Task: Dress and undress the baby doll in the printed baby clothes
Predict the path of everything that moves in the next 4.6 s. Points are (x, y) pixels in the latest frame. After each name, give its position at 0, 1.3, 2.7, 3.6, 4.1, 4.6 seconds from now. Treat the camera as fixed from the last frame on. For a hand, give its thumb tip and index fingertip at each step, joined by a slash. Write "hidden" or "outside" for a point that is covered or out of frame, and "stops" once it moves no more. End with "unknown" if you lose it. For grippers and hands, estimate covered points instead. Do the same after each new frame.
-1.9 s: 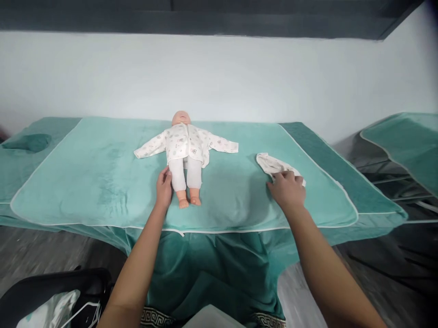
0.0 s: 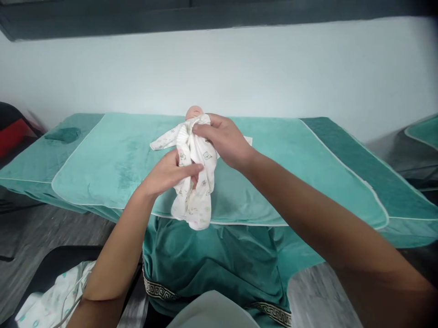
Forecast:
printed baby pants: (196, 175) (203, 203) (208, 185) (204, 167) (196, 160) (197, 151)
left hand: (201, 162)/(195, 164) (205, 184)/(207, 182) (208, 182)/(211, 169) (198, 150)/(205, 145) (201, 150)/(199, 150) (198, 143)/(196, 148)
right hand: (192, 128)/(198, 136) (211, 186)/(212, 188) (218, 169)/(215, 170) (221, 149)/(222, 153) (204, 156)/(206, 152) (203, 155)/(199, 153)

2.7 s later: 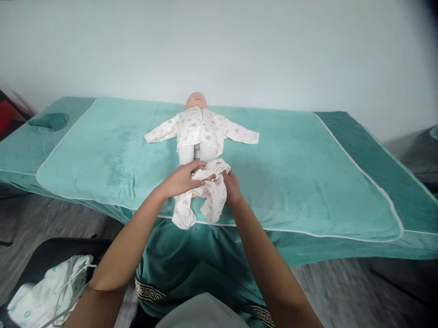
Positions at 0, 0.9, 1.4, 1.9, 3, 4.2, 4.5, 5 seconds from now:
printed baby pants: (204, 191) (202, 168) (195, 170) (194, 166) (200, 178) (202, 181) (199, 190) (200, 196)
left hand: (205, 185)/(209, 168) (197, 145)/(204, 140) (199, 146)/(197, 147) (196, 138)/(194, 144) (189, 164)/(193, 166) (194, 169)/(194, 166) (182, 185)/(183, 181) (182, 196)/(183, 195)
right hand: (217, 168)/(215, 168) (223, 145)/(223, 149) (202, 154)/(204, 148) (201, 152)/(197, 150) (194, 162)/(193, 163) (196, 169)/(195, 169) (199, 171)/(198, 170) (197, 175)/(197, 174)

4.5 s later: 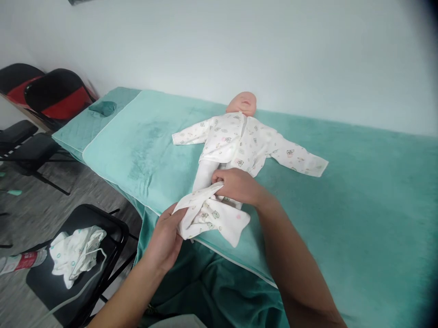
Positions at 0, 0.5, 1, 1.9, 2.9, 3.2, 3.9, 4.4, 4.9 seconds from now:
printed baby pants: (211, 216) (212, 221) (214, 222) (214, 216) (208, 191) (210, 194) (212, 187) stops
left hand: (191, 207)/(195, 199) (190, 216)/(193, 212) (190, 218)/(190, 217) (189, 200)/(192, 202) (197, 158)/(200, 159) (195, 170)/(192, 170) (196, 159)/(194, 164) (215, 152)/(217, 144) (194, 140)/(193, 143)
right hand: (219, 191)/(218, 190) (215, 195)/(216, 193) (217, 196)/(212, 194) (213, 191)/(211, 191) (217, 175)/(219, 175) (221, 174)/(223, 171) (224, 171)/(225, 169) (229, 167)/(230, 172) (256, 154)/(256, 160)

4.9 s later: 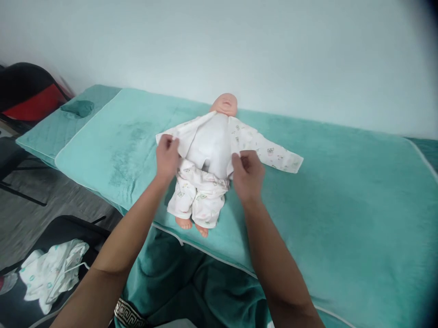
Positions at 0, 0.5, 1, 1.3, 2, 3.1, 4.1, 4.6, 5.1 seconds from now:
printed baby pants: (198, 193) (198, 193) (193, 192) (194, 193) (197, 182) (201, 184) (205, 178) (202, 180) (205, 174)
printed baby shirt: (226, 141) (238, 147) stops
left hand: (177, 142)/(176, 145) (180, 164)/(184, 160) (179, 171)/(183, 165) (180, 175)/(182, 171) (185, 155)/(182, 154) (189, 163)/(183, 160) (194, 147)/(191, 144) (204, 153)/(199, 148) (196, 129)/(193, 134)
right hand: (238, 155)/(238, 161) (272, 180)/(275, 177) (223, 185)/(225, 183) (223, 187)/(227, 187) (227, 163)/(229, 165) (233, 159)/(237, 162) (236, 152)/(237, 147) (236, 151)/(233, 150) (233, 138)/(235, 142)

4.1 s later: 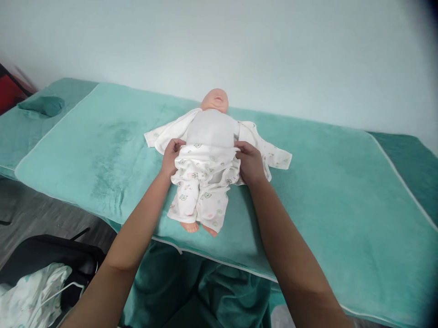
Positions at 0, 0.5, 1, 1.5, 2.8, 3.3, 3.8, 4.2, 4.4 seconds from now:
left hand: (188, 150)/(184, 146) (200, 156)/(194, 150) (188, 129)/(185, 135) unknown
right hand: (232, 152)/(232, 147) (233, 152)/(229, 151) (227, 138)/(229, 143) (227, 158)/(229, 153) (232, 143)/(235, 141) (227, 128)/(233, 133) (225, 129)/(228, 130) (224, 129)/(224, 128) (219, 130)/(224, 128)

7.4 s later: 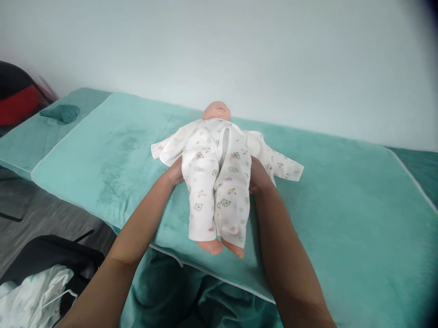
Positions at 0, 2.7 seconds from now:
right hand: (232, 156)/(233, 159) (234, 151)/(234, 150)

